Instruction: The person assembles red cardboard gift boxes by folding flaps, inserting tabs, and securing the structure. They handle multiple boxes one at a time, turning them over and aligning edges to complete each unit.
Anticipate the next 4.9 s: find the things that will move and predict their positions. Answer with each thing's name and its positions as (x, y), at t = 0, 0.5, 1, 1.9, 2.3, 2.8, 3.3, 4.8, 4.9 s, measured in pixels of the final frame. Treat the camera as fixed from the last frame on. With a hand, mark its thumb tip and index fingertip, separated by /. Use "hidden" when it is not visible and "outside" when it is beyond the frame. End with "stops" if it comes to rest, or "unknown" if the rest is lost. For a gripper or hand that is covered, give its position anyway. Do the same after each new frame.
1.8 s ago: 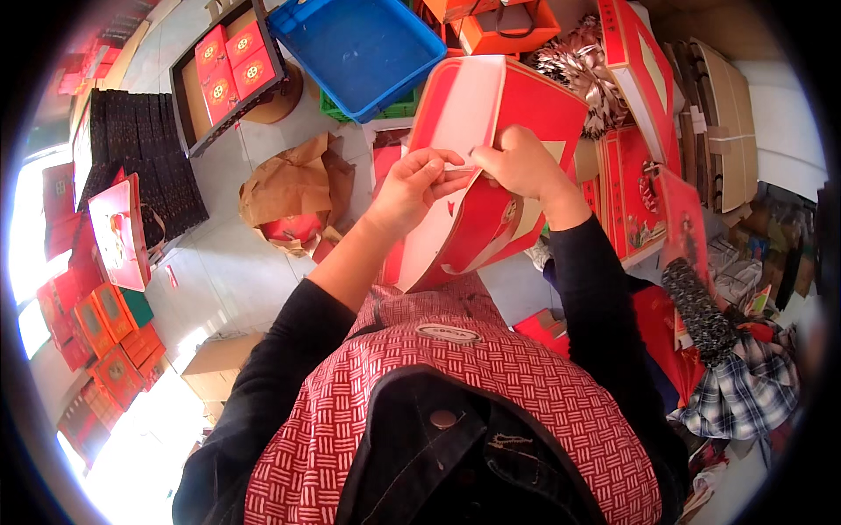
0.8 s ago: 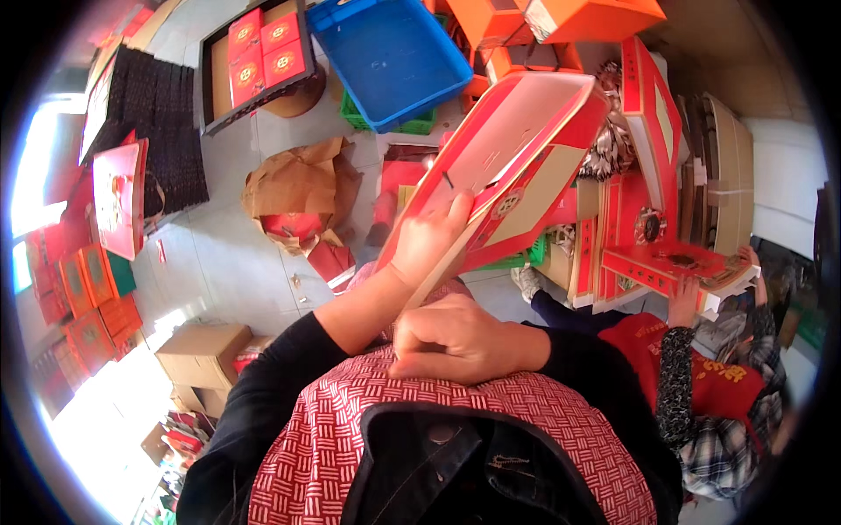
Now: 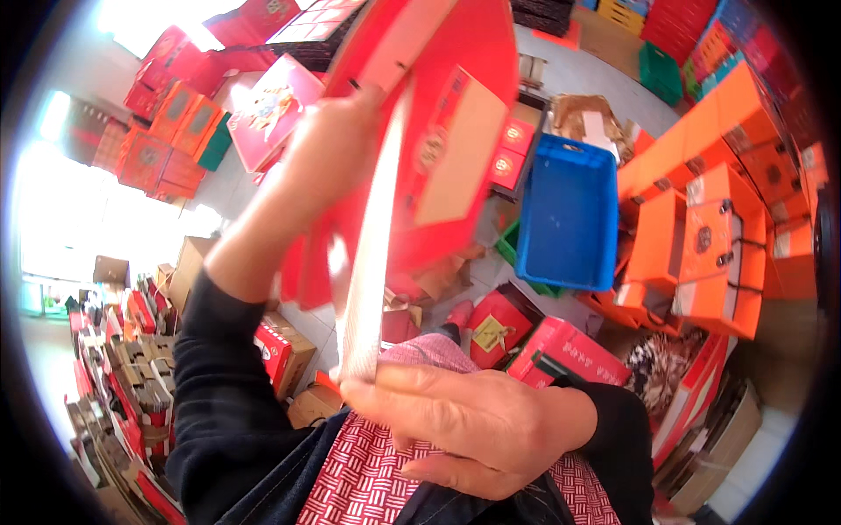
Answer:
red cardboard gift bag: (420, 144) (272, 100) (285, 139) (274, 99) stops
red cardboard gift bag: (690, 394) (690, 394) (690, 394) (690, 394) (690, 394) (675, 413) (618, 389) (587, 360) (593, 351)
left hand: (365, 129)/(365, 110) (286, 94)/(285, 86) (318, 160)/(319, 147) (462, 251)/(472, 234) (503, 339)/(516, 328) (668, 353)/(650, 352) (579, 382)/(590, 355) (499, 363)/(520, 317) (497, 362)/(515, 315)
right hand: (408, 458)/(363, 380) (491, 306)/(485, 294) (504, 311)/(499, 306) (534, 360)/(531, 367) (663, 389)/(685, 398) (629, 426)/(646, 433) (584, 466)/(596, 470) (621, 476)/(621, 473) (632, 461)/(630, 457)

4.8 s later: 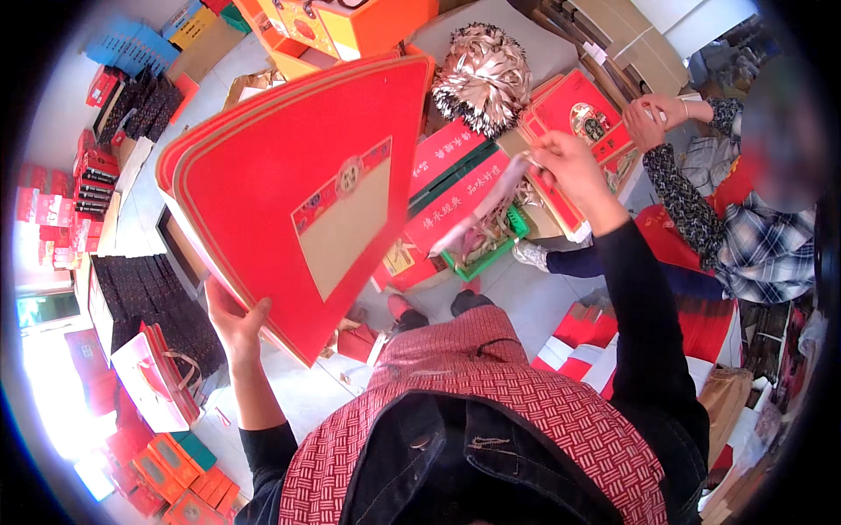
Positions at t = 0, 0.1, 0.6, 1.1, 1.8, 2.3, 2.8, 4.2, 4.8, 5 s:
red cardboard gift bag: (309, 197) (292, 191) (290, 214) (414, 147) (442, 223) (435, 242) (429, 244) (431, 240) stops
beige ribbon handle: (484, 206) (485, 208) (463, 187) (472, 210) (490, 258) (467, 209) (434, 189) (433, 193) (434, 201) (435, 190)
left hand: (267, 299)/(233, 268) (262, 302)/(225, 273) (298, 329)/(249, 318) (404, 281)/(356, 270) (444, 160)/(432, 160) (405, 196)/(409, 196) (406, 202)/(412, 202) (402, 199)/(398, 203) (408, 194)/(416, 189) (412, 188)/(421, 187)
right hand: (536, 152)/(532, 152) (515, 136)/(511, 137) (498, 149)/(498, 143) (493, 84)/(480, 62) (473, 214)/(458, 199) (449, 165)/(442, 164) (421, 185)/(419, 180) (419, 191)/(426, 187) (418, 186)/(418, 188) (428, 173)/(421, 186)

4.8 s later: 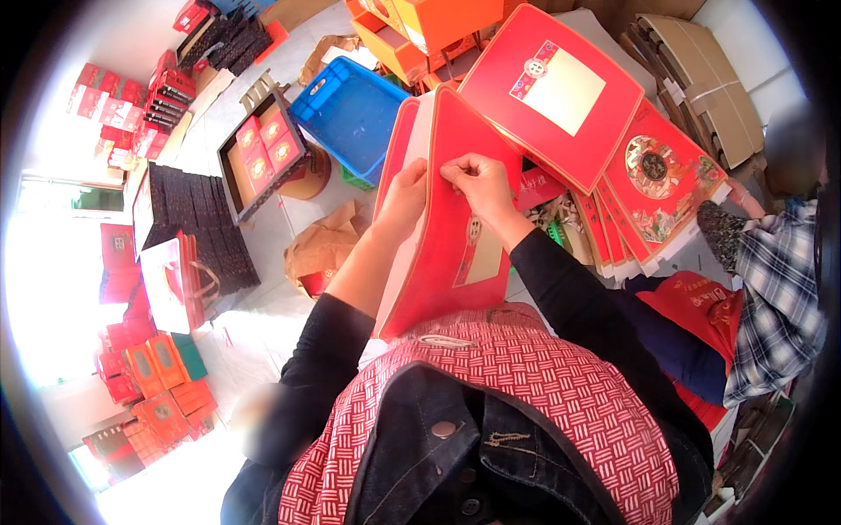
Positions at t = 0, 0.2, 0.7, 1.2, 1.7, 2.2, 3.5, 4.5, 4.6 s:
red cardboard gift bag: (444, 217) (446, 212) (452, 215) (446, 224) (437, 217) (443, 209) (436, 195) (439, 203) (439, 205)
beige ribbon handle: (457, 184) (459, 173) (471, 170) (471, 177) (507, 157) (540, 143) (476, 168) (480, 179) (480, 181)
left hand: (435, 170)/(444, 168) (439, 166)/(447, 167) (429, 157)/(439, 154) (466, 190)/(465, 177) (404, 179)/(397, 200) (384, 267)/(385, 271) (422, 238)/(421, 225) (428, 226)/(442, 229) (429, 227)/(444, 230)
right hand: (445, 166)/(446, 167) (455, 155)/(449, 166) (472, 153)/(477, 169) (475, 154)/(483, 171) (597, 153)/(593, 155) (671, 108)/(665, 113) (441, 231)/(444, 239) (447, 221)/(452, 243) (446, 227)/(454, 246)

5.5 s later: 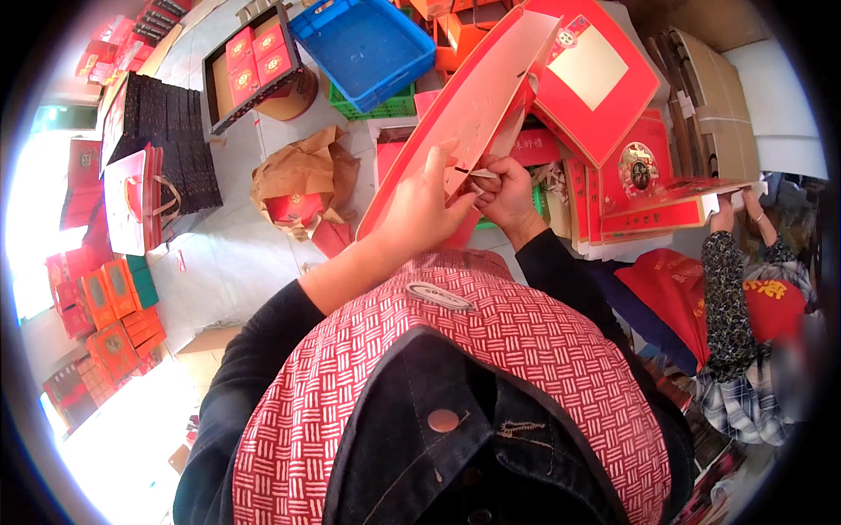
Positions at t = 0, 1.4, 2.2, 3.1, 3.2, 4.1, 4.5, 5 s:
red cardboard gift bag: (460, 131) (505, 168) (485, 159) (455, 110) (458, 113) (398, 170) (373, 161) (343, 84)
beige ribbon handle: hidden hidden hidden hidden hidden hidden (490, 218) (581, 183)
left hand: (468, 195)/(460, 159) (492, 204)/(482, 216) (479, 207)/(474, 184) (401, 133)/(413, 127) (404, 135)/(414, 129) (440, 209)/(433, 201) (375, 198)/(372, 190) (300, 178)/(303, 143)
right hand: (492, 160)/(503, 175) (485, 207)/(485, 188) (467, 200)/(461, 194) (523, 163)/(524, 165) (523, 169)/(525, 170) (491, 201)/(494, 198) (489, 205)/(488, 208) (588, 147)/(594, 159)

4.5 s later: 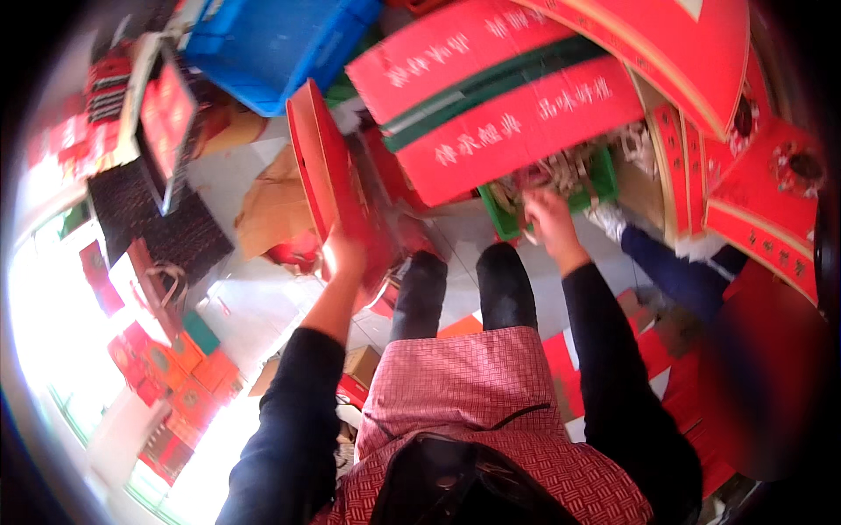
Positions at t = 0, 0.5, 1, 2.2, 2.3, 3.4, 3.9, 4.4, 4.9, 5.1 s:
red cardboard gift bag: (335, 184) (89, 305) (171, 232) (83, 274) (77, 275) (133, 217) (140, 215) (142, 227) (130, 236) (110, 243)
beige ribbon handle: (532, 223) outside hidden (68, 179) (69, 173) (85, 152) (120, 164) (106, 182) (112, 184) (104, 197)
left hand: (353, 237)/(349, 223) (159, 424)/(133, 385) (185, 313)/(170, 244) unknown

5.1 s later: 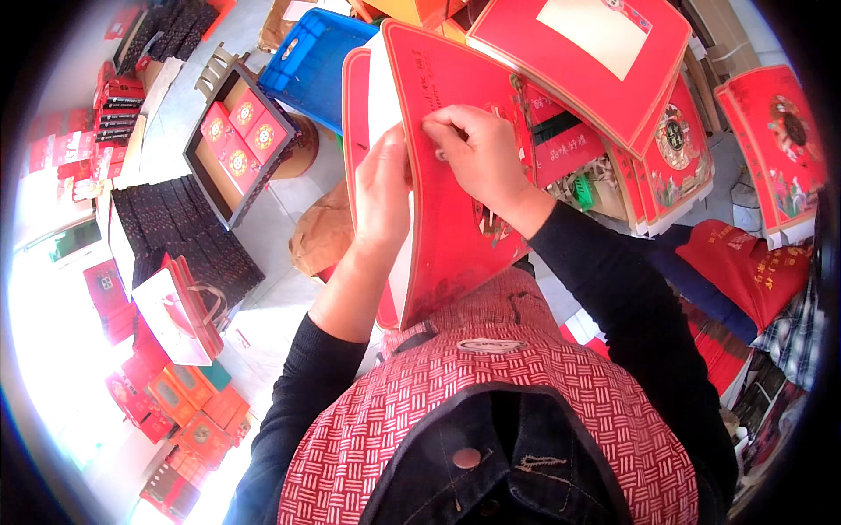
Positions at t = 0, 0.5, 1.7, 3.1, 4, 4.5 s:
red cardboard gift bag: (440, 177) (441, 182) (463, 155) (500, 196) (521, 190) (521, 188)
beige ribbon handle: (443, 151) (458, 134) (514, 121) (587, 153) (566, 146) (570, 146)
left hand: (412, 140)/(418, 121) (422, 131)/(431, 138) (504, 117)/(502, 112) (482, 272)/(463, 243) (517, 249)/(511, 241) (524, 248)/(516, 243)
right hand: (433, 125)/(429, 119) (443, 133)/(439, 124) (521, 113)/(522, 126) (684, 220)/(682, 227) (537, 229)/(536, 223) (545, 224)/(546, 222)

